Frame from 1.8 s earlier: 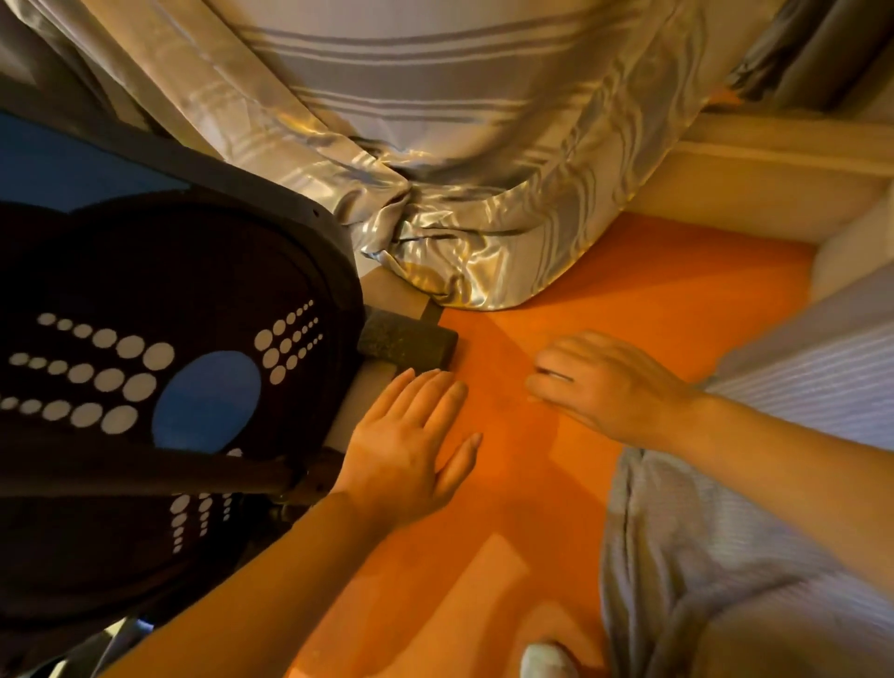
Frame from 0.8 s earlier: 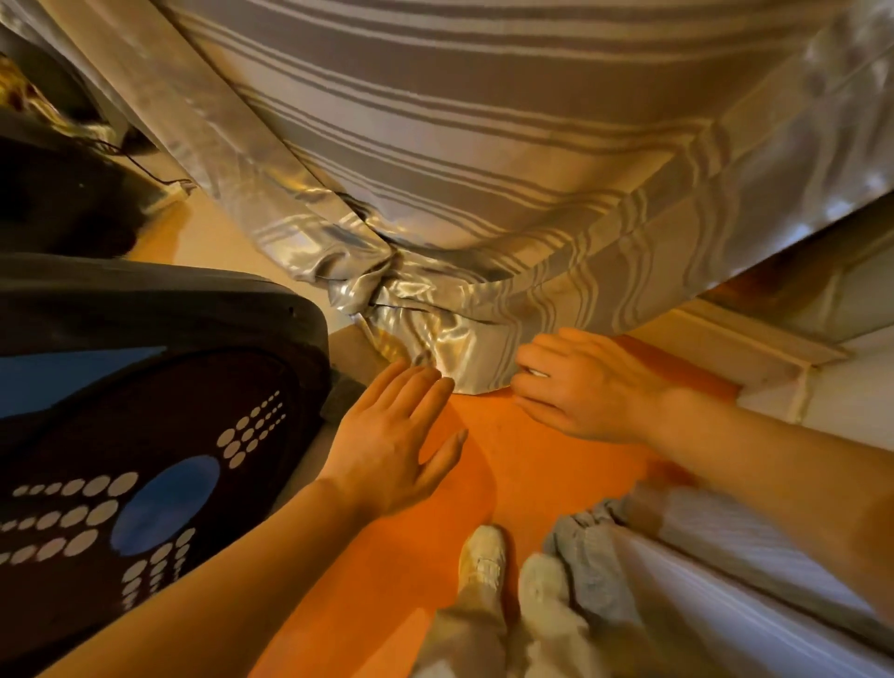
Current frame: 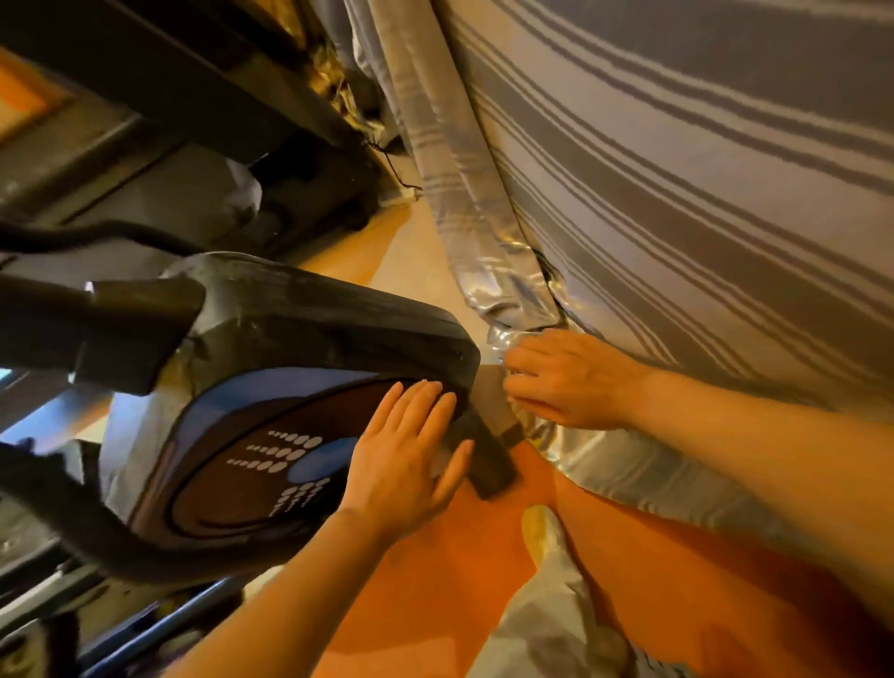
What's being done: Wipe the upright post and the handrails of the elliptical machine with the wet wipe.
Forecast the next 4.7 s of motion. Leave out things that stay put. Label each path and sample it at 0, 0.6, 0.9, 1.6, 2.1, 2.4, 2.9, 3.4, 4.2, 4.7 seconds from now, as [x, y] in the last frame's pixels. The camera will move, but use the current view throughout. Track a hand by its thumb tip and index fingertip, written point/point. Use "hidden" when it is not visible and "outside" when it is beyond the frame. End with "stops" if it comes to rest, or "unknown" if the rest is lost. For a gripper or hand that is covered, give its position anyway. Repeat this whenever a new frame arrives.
small white wet wipe: hidden hidden hidden hidden [163, 406] [166, 415] hidden hidden [155, 376] [167, 404]
left hand: [469, 435]/[450, 400] [298, 344]/[277, 338] [233, 370]/[198, 363] [124, 490]/[84, 481] [146, 522]/[85, 493] [157, 515]/[77, 494] [145, 516]/[71, 493] [142, 514]/[73, 492] [162, 508]/[88, 495] [162, 505]/[84, 494]
right hand: [514, 391]/[522, 391] [313, 283]/[328, 286] [241, 296]/[259, 303] [154, 408]/[149, 400] [185, 408]/[170, 402] [195, 431]/[189, 405] [160, 486]/[131, 465] [143, 479]/[120, 437] [196, 416]/[184, 386] [215, 430]/[183, 407]

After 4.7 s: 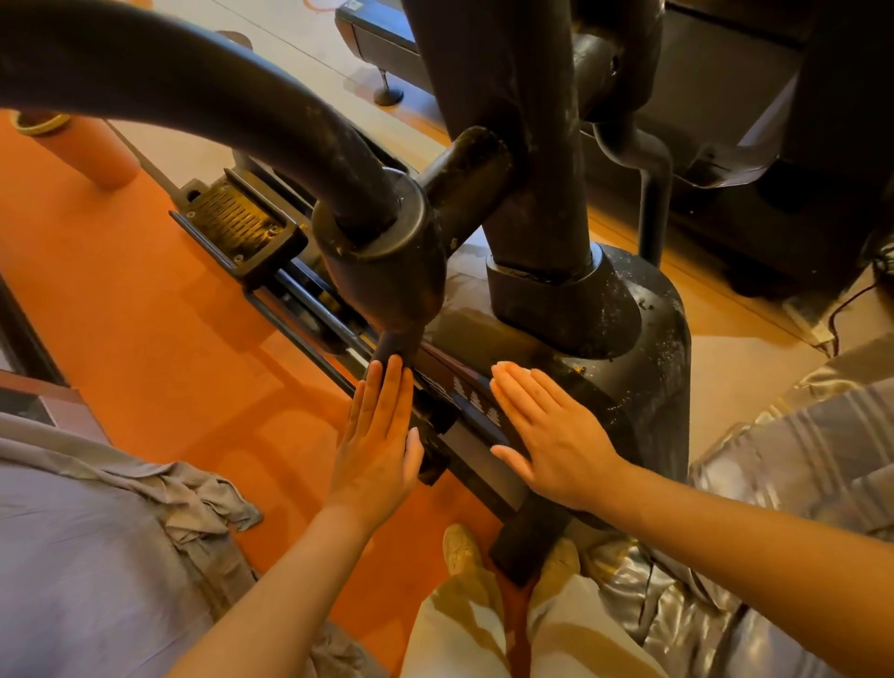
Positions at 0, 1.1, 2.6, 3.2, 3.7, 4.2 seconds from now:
small white wet wipe: [499, 369] [553, 377] [575, 363] [567, 368] [532, 329] [487, 264]
left hand: [414, 428]/[404, 368] [431, 432]/[405, 368] [439, 436]/[408, 376] [443, 434]/[413, 371] [435, 431]/[410, 370] [422, 431]/[401, 368]
right hand: [492, 440]/[499, 378] [547, 447]/[549, 388] [581, 425]/[573, 367] [610, 405]/[566, 381] [551, 399]/[541, 337] [481, 339]/[479, 261]

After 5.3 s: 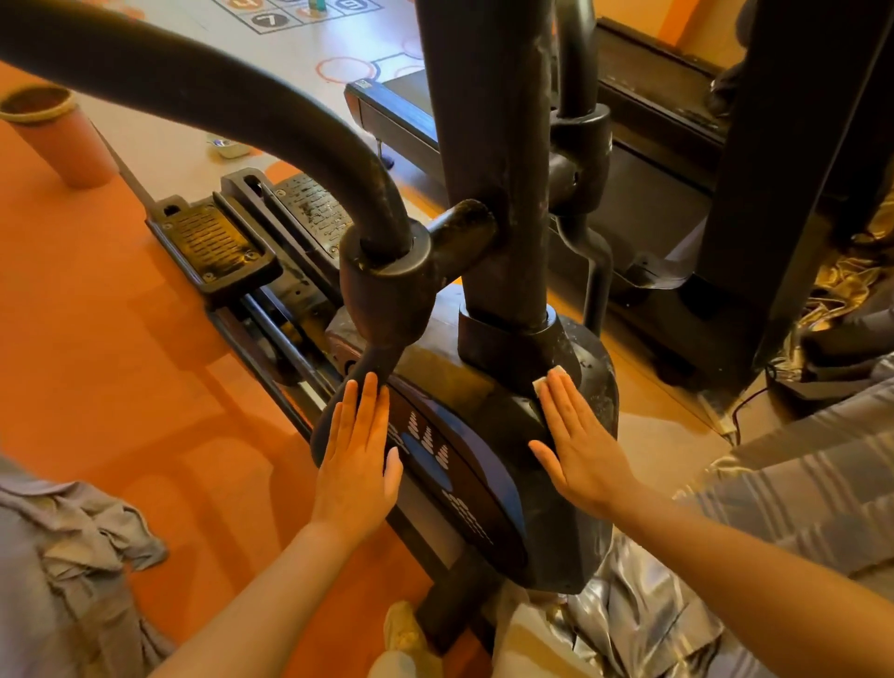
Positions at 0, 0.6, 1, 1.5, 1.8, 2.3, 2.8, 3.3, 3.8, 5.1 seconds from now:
small white wet wipe: [546, 379] [581, 366] [565, 307] [554, 300] [549, 315] [538, 317] [526, 320] [497, 179] [497, 186] [440, 227]
left hand: [396, 449]/[377, 388] [420, 435]/[374, 383] [419, 434]/[372, 382] [421, 432]/[373, 384] [431, 429]/[375, 387] [423, 431]/[375, 385] [426, 433]/[379, 382] [424, 429]/[380, 377] [442, 408]/[410, 350] [417, 363]/[397, 287]
right hand: [531, 436]/[542, 381] [546, 420]/[575, 367] [536, 356]/[558, 304] [532, 355]/[543, 302] [555, 361]/[541, 320] [548, 293]/[525, 304] [534, 377]/[519, 326] [523, 241]/[496, 187] [535, 229]/[498, 186] [458, 306]/[441, 236]

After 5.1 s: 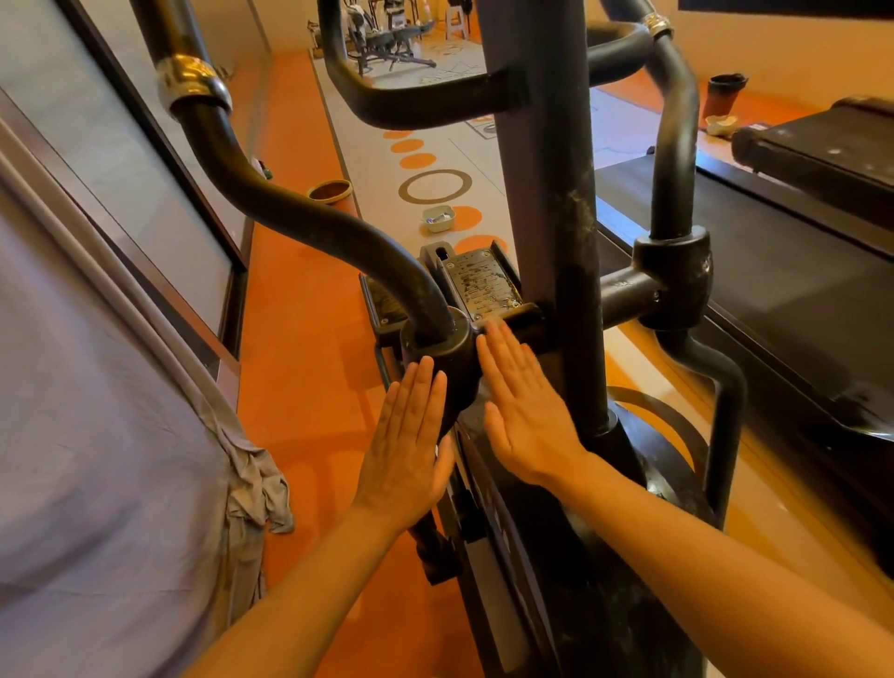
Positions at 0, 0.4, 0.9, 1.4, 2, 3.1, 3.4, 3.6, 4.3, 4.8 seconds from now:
small white wet wipe: [487, 324] [477, 316] [467, 316] [454, 298] [451, 324] [420, 299] [449, 341] [410, 257] [446, 296] [529, 344]
left hand: [447, 431]/[436, 366] [447, 433]/[436, 364] [441, 434]/[433, 366] [447, 431]/[435, 368] [448, 433]/[432, 368] [454, 436]/[429, 360] [449, 439]/[427, 364] [453, 437]/[430, 360] [447, 427]/[426, 358] [470, 420]/[469, 351]
right hand: [489, 392]/[489, 331] [491, 360]/[473, 316] [479, 347]/[481, 301] [460, 318]/[453, 293] [466, 376]/[440, 338] [399, 323]/[429, 243] [441, 365]/[445, 294] [398, 324]/[404, 246] [459, 340]/[452, 295] [560, 390]/[531, 344]

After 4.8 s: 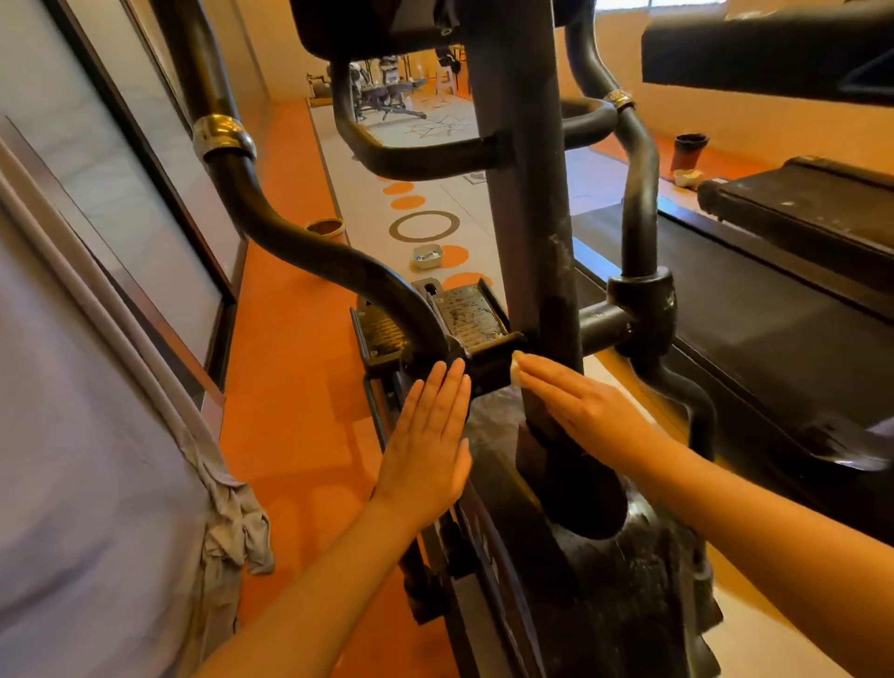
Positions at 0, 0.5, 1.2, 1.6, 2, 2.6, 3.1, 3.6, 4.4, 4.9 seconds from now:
small white wet wipe: [517, 368] [563, 331] [576, 414] [580, 372] [577, 366] [570, 343] [553, 304] [543, 216] [540, 222] [553, 132]
left hand: [464, 438]/[463, 373] [503, 425]/[495, 362] [503, 420]/[503, 353] [513, 409]/[507, 350] [512, 410]/[507, 349] [501, 414]/[503, 353] [507, 413]/[505, 351] [511, 407]/[509, 352] [512, 414]/[509, 352] [520, 410]/[511, 349]
right hand: [546, 411]/[519, 367] [592, 364]/[571, 324] [557, 469]/[584, 407] [552, 432]/[582, 375] [554, 426]/[582, 367] [564, 411]/[574, 342] [571, 370]/[554, 309] [563, 279]/[542, 220] [561, 281]/[541, 229] [543, 210]/[554, 142]

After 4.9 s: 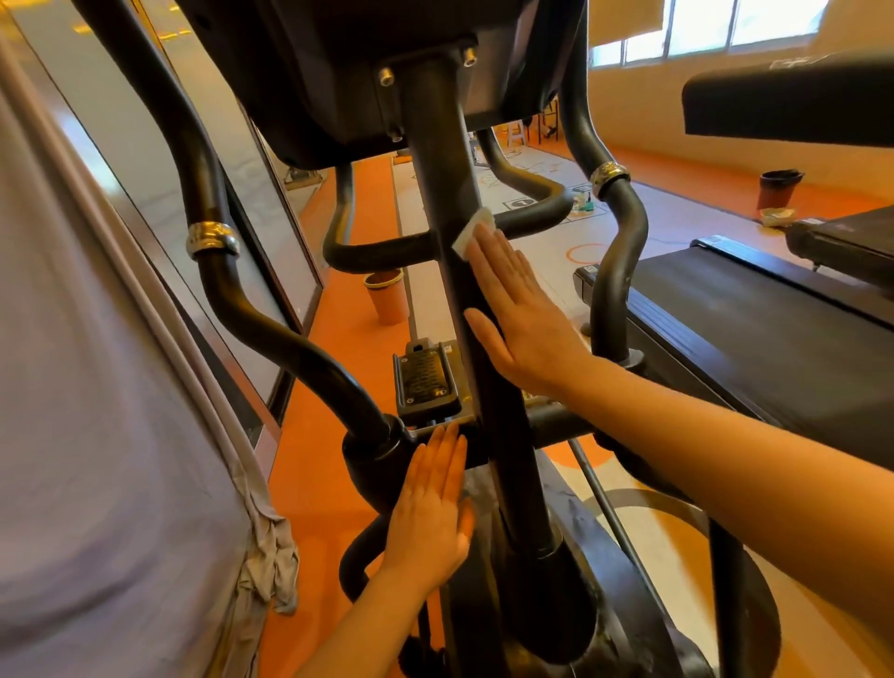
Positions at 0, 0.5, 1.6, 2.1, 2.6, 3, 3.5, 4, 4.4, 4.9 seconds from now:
small white wet wipe: [474, 232] [525, 388] [557, 389] [571, 390] [584, 390] [549, 390] [546, 473] [558, 525] [538, 497] [566, 528]
left hand: [470, 500]/[462, 434] [473, 498]/[459, 434] [472, 499]/[459, 431] [467, 495]/[460, 431] [462, 492]/[460, 428] [465, 491]/[457, 429] [494, 501]/[471, 437] [533, 610]/[513, 539] [554, 610]/[521, 547] [565, 604]/[527, 545]
right hand: [468, 305]/[479, 239] [514, 451]/[524, 390] [559, 426]/[557, 394] [551, 421]/[543, 384] [585, 460]/[581, 402] [576, 438]/[549, 397] [565, 517]/[549, 477] [566, 554]/[550, 520] [556, 504]/[535, 485] [583, 548]/[551, 517]

